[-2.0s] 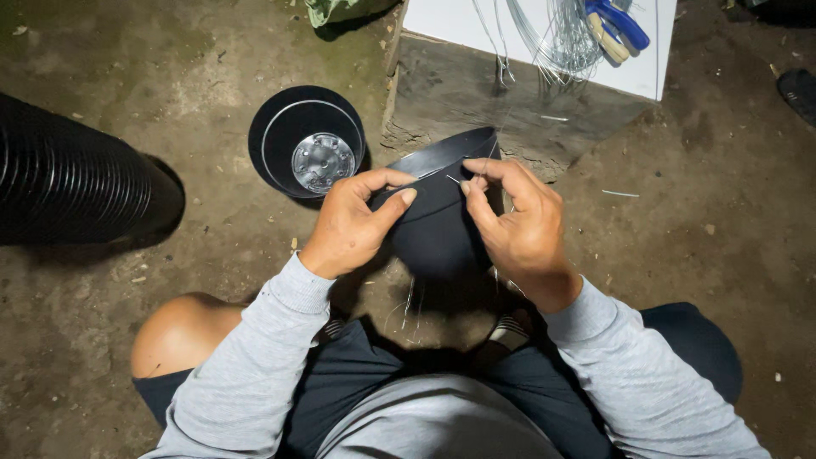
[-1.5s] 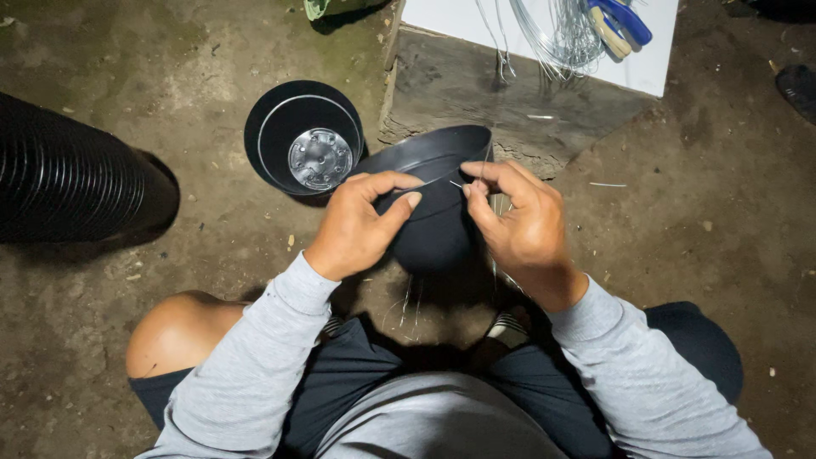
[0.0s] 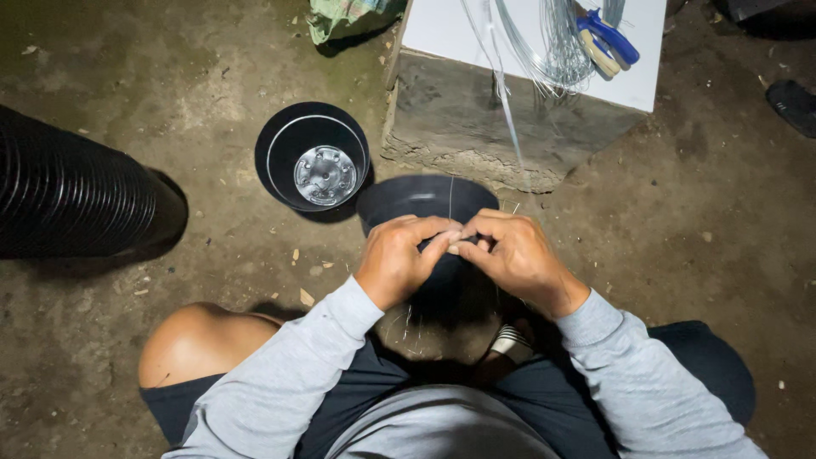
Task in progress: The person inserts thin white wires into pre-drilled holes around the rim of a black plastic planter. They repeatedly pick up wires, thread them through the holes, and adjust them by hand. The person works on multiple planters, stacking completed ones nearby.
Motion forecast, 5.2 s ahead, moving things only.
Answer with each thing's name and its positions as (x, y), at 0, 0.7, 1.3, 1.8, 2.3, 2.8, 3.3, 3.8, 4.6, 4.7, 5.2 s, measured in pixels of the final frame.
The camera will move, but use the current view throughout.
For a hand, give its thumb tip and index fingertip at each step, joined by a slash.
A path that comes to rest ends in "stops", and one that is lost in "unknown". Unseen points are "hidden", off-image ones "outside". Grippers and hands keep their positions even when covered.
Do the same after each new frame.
black plastic planter: (430, 236) (435, 227) (429, 244) (435, 245) (424, 246) (426, 261) (423, 276) (405, 267) (396, 259) (397, 258) (415, 269)
thin wire hanger: (478, 108) (451, 117) (474, 127) (428, 138) (466, 142) (475, 130) (474, 128) (445, 97) (449, 111) (459, 111) (457, 108)
left hand: (449, 238)/(451, 229) (450, 236)/(443, 224) (450, 232)/(452, 223) (446, 228)/(444, 225) (445, 233)/(444, 230) (447, 235)/(445, 232) (447, 230)/(443, 226) (425, 211)/(418, 217) (419, 205)/(408, 215) (419, 206)/(411, 211) (397, 178)/(398, 193)
right hand: (457, 249)/(460, 239) (460, 243)/(462, 225) (463, 236)/(461, 231) (461, 239)/(461, 233) (450, 251)/(457, 249) (451, 252)/(455, 246) (449, 261)/(450, 255) (450, 258)/(459, 229) (543, 196)/(528, 199) (530, 204)/(525, 206) (519, 205)/(518, 203)

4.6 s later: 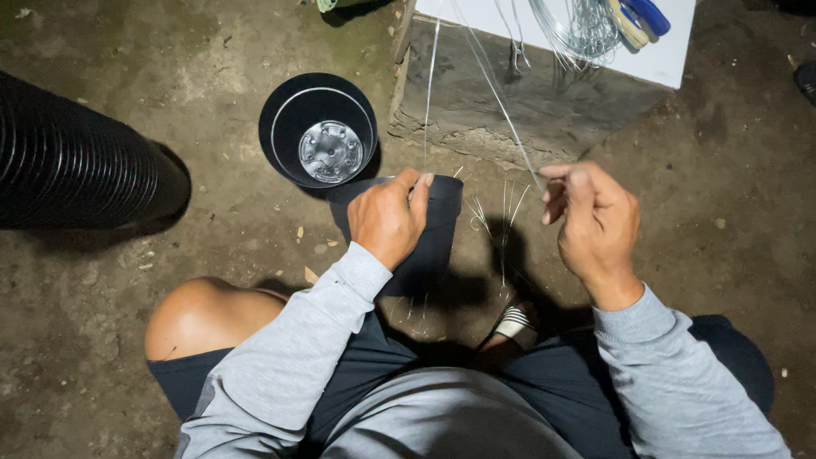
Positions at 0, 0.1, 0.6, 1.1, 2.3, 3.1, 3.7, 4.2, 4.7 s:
black plastic planter: (405, 236) (407, 235) (425, 246) (459, 257) (475, 241) (470, 247) (471, 246) (470, 242) (461, 217)
thin wire hanger: (465, 77) (476, 77) (473, 74) (471, 75) (450, 116) (448, 120) (445, 120) (441, 117) (422, 116)
left hand: (430, 179)/(418, 190) (430, 181)/(421, 186) (407, 151)/(408, 167) (384, 140)/(392, 156) (458, 213)/(460, 208) stops
right hand: (563, 171)/(547, 173) (550, 179)/(543, 181) (535, 180)/(533, 179) (537, 162)/(539, 158) (510, 195)/(504, 191) (504, 192)/(501, 187) (500, 194)/(498, 192) (497, 193)/(498, 191) (491, 197)/(495, 196)

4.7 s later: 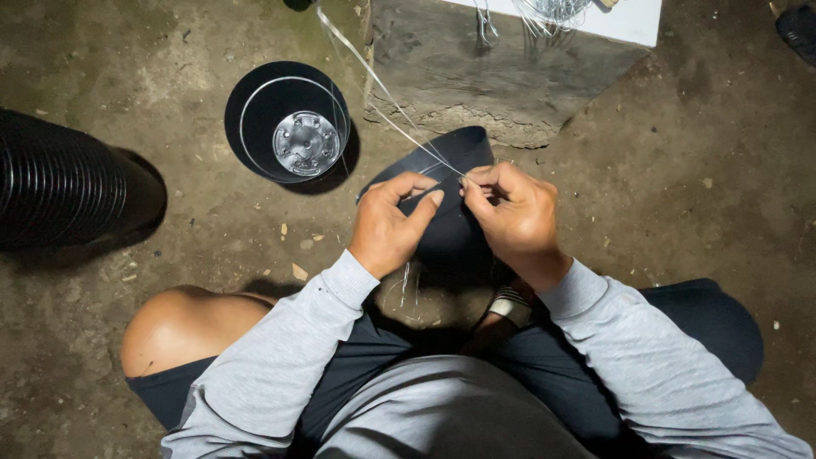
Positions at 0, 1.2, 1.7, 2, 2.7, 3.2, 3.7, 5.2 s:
black plastic planter: (440, 204) (427, 171) (425, 174) (423, 182) (433, 228) (418, 217) (417, 238) (390, 229)
thin wire hanger: (389, 102) (403, 105) (402, 114) (395, 115) (420, 108) (407, 105) (401, 116) (362, 171)
left hand: (438, 198)/(433, 191) (439, 214)/(439, 200) (438, 214)/(438, 210) (436, 219)/(437, 216) (439, 212)/(434, 197) (435, 202)/(435, 203) (445, 213)/(445, 212) (311, 127)/(327, 113)
right hand: (468, 181)/(472, 179) (459, 207)/(467, 199) (449, 218)/(457, 209) (446, 222)/(452, 215) (457, 217)/(445, 203) (456, 214)/(453, 219) (447, 220)/(457, 217) (456, 260)/(454, 251)

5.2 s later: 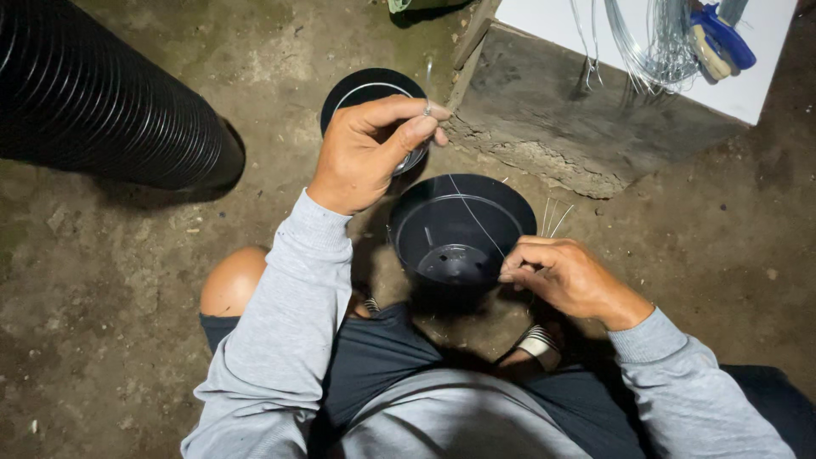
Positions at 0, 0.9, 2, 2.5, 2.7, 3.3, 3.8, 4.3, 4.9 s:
black plastic planter: (460, 235) (418, 230) outside outside hidden hidden hidden hidden hidden
left hand: (425, 125)/(439, 117) (435, 175)/(458, 175) (79, 114)/(93, 101) (74, 117)/(44, 150) (85, 109)/(49, 134) (73, 92)/(39, 120) (130, 60)/(112, 58) (197, 58)/(202, 33) (308, 51)/(305, 40)
right hand: (509, 280)/(509, 271) (512, 285)/(500, 214) outside outside outside (284, 73)/(240, 9) (606, 71)/(617, 46) (499, 255)/(495, 251) (532, 265)/(537, 255)

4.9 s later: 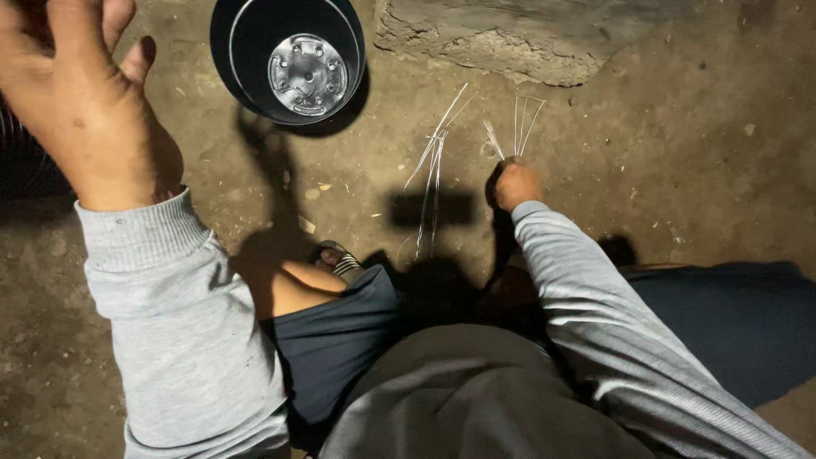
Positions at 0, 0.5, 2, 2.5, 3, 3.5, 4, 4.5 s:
thin wire hanger: (500, 153) (478, 131) (464, 147) (465, 146) (470, 141) (458, 160) (457, 155) (457, 150)
left hand: outside (273, 50)/(272, 23) (451, 139)/(449, 116) (451, 142)/(450, 110) (447, 143)/(454, 104) (451, 138)/(462, 115) (453, 138)/(460, 122) (450, 139)/(456, 122)
right hand: (502, 182)/(505, 169) (482, 129)/(480, 129) (471, 171)/(466, 171) (478, 164)/(468, 167) (483, 162)/(480, 171) (477, 171)/(470, 170) (466, 182)/(465, 176) (467, 172)/(476, 166)

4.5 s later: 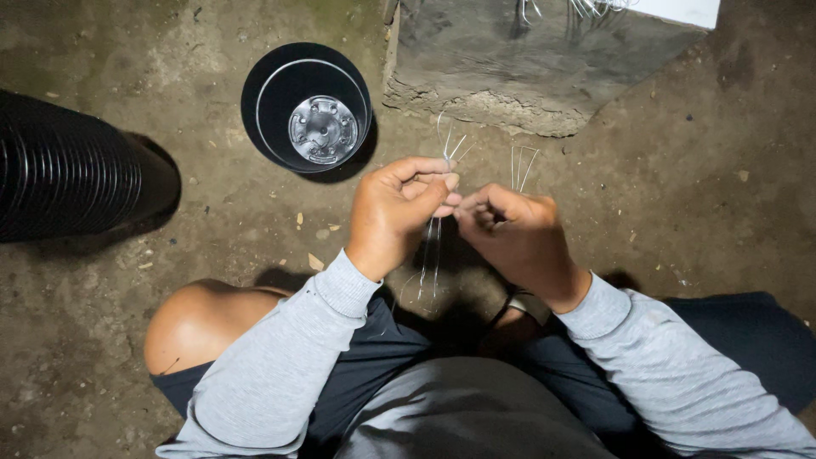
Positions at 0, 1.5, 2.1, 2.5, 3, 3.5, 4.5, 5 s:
thin wire hanger: (453, 191) (414, 209) (626, 123) (533, 183) (447, 237) (495, 87) (483, 60) (477, 174)
left hand: (447, 182)/(453, 169) (368, 119)/(369, 95) (352, 154)/(344, 147) (331, 164)/(326, 161) (359, 150)/(369, 132) (348, 155)/(350, 159) (339, 155)/(334, 161) (322, 86)/(309, 99)
right hand: (461, 210)/(469, 205) (457, 274)/(454, 267) (482, 241)/(488, 232) (483, 244)/(473, 229) (470, 243)/(459, 237) (462, 247)/(452, 241) (466, 228)/(462, 227) (495, 184)/(494, 182)

